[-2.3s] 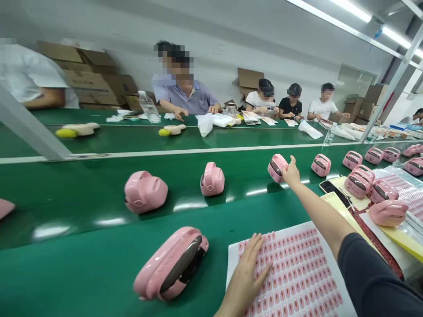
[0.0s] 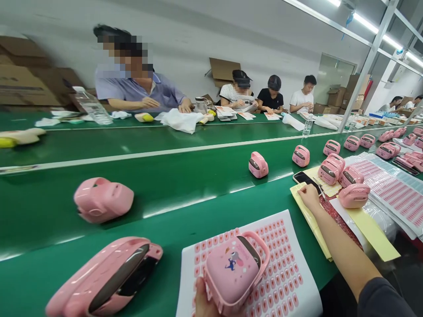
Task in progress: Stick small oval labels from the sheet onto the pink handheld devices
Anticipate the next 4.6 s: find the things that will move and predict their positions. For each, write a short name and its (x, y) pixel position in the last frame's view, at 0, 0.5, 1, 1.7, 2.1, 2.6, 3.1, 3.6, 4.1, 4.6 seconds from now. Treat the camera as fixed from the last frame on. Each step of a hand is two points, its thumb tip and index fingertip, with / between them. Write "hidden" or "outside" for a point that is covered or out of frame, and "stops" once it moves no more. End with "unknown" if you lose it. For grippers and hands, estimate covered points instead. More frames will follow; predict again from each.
pink handheld device: (235, 270) (234, 275) (234, 272) (237, 263) (240, 261) (241, 261) (238, 259) (239, 273) (236, 273) (240, 300)
left hand: (211, 275)/(220, 253) (199, 284)/(212, 255) (204, 279)/(214, 251) (214, 271)/(214, 247) (221, 265)/(216, 244) (221, 264)/(216, 244) (223, 260)/(220, 245) (215, 268)/(225, 254) (213, 272)/(225, 256) (220, 300)/(227, 276)
right hand: (297, 189)/(299, 186) (298, 188)/(299, 184) (298, 185)/(300, 183) (283, 196)/(287, 202) (238, 264)/(251, 260) (241, 260)/(250, 256) (254, 250)/(251, 254) (305, 309)/(290, 286) (303, 310)/(285, 282) (301, 302)/(293, 289)

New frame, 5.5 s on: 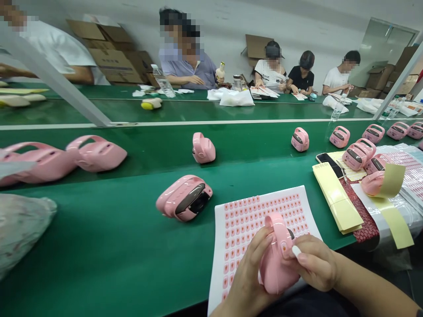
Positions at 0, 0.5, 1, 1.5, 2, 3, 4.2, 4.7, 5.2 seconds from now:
pink handheld device: (278, 257) (276, 256) (275, 255) (273, 249) (258, 234) (258, 244) (256, 247) (258, 231) (251, 200)
left hand: (281, 281)/(272, 240) (283, 275)/(268, 239) (283, 278)/(273, 241) (277, 275)/(266, 235) (229, 250)/(244, 228) (233, 260)/(253, 239) (247, 253)/(264, 226) (235, 247)/(254, 221) (239, 208)/(241, 193)
right hand: (286, 275)/(284, 277) (287, 266)/(286, 266) (303, 269)/(302, 242) (306, 266)/(298, 250) (309, 231)/(321, 218) (286, 243)/(303, 227) (300, 238)/(307, 219) (277, 274)/(277, 253) (271, 178)/(275, 162)

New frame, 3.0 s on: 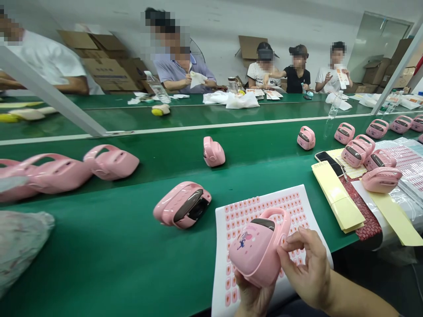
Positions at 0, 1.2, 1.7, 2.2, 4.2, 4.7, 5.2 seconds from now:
pink handheld device: (258, 249) (256, 251) (255, 233) (242, 201) (274, 136) stops
pink handheld device: (213, 152) (213, 152) (213, 152) (213, 152) hidden hidden (246, 219)
left hand: (234, 266)/(254, 243) (248, 257)/(265, 229) (235, 253)/(253, 225) (238, 212)/(240, 196) unknown
right hand: (286, 247)/(301, 231) (301, 242)/(305, 222) (278, 279)/(276, 259) (269, 181)/(273, 163) (321, 157)/(322, 159) (323, 158)/(325, 156) (308, 165)/(311, 169)

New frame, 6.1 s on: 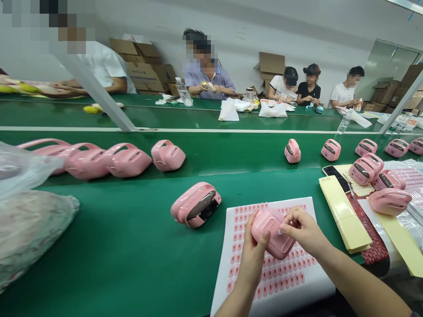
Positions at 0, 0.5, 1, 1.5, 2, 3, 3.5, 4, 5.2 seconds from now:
pink handheld device: (273, 232) (272, 230) (262, 232) (259, 235) (268, 240) (266, 239) (267, 238) (280, 248) (287, 255)
left hand: (264, 228)/(258, 213) (266, 226)/(255, 210) (247, 223)/(251, 214) (236, 235)/(253, 219) (240, 243)/(267, 222) (250, 237)/(266, 217) (249, 238)/(266, 225) (281, 274)/(265, 225) (283, 279)/(278, 242)
right hand: (279, 228)/(284, 230) (283, 224)/(281, 229) (307, 284)/(299, 262) (305, 249)/(311, 236) (291, 246)/(302, 238) (299, 272)/(305, 243) (300, 288)/(290, 267) (313, 247)/(335, 238) (298, 270)/(299, 263)

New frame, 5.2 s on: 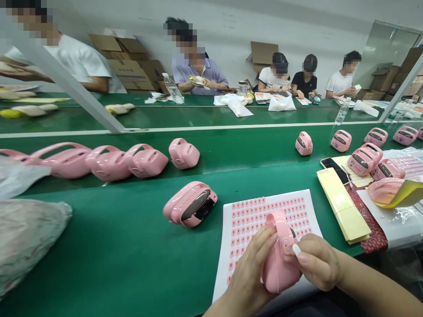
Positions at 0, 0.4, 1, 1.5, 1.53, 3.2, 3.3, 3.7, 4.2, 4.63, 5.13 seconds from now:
pink handheld device: (280, 254) (279, 253) (268, 246) (270, 240) (270, 240) (274, 169) (274, 153) (279, 151) (288, 146) stops
pink handheld device: (184, 154) (184, 154) (184, 154) (184, 154) (184, 154) (184, 154) (184, 154) (192, 153) (221, 148) (276, 204) (257, 225)
left hand: (281, 274)/(273, 239) (280, 274)/(274, 240) (255, 258)/(253, 223) (253, 236)/(264, 221) (253, 236)/(264, 220) unknown
right hand: (294, 266)/(293, 261) (288, 256)/(281, 254) (311, 236)/(311, 207) (272, 247)/(289, 205) (271, 248)/(289, 205) (281, 166)/(284, 151) (280, 152)/(283, 138) (281, 146)/(289, 136) (256, 157)/(269, 146) (290, 194)/(290, 178) (323, 166)/(323, 165)

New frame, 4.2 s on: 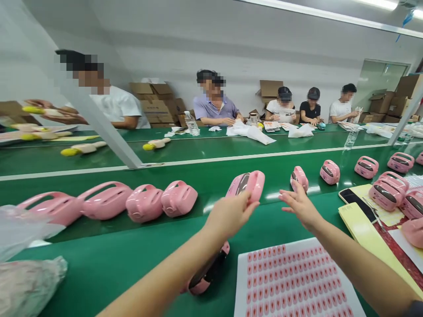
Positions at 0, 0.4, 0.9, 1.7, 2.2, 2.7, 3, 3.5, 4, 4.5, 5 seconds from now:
pink handheld device: (246, 188) (304, 252) (283, 282) (283, 281) (282, 285) (284, 285) (283, 287) (283, 286) (283, 289) (291, 279) (295, 281)
left hand: (260, 202)/(249, 204) (274, 261)/(258, 235) (269, 289)/(271, 258) (265, 275)/(266, 251) (263, 275)/(265, 254) (267, 273)/(265, 254) (265, 275)/(263, 257) (271, 277)/(266, 256) (280, 285)/(267, 256) (276, 272)/(270, 251) (282, 278)/(269, 253)
right hand: (281, 196)/(291, 179) (319, 238)/(315, 215) (349, 198)/(348, 197) (347, 197)/(348, 195) (347, 197)/(349, 195) (347, 199)/(349, 197) (348, 197)/(349, 195) (347, 197)/(349, 195) (346, 200)/(347, 198) (328, 244)/(328, 245) (302, 281)/(309, 279)

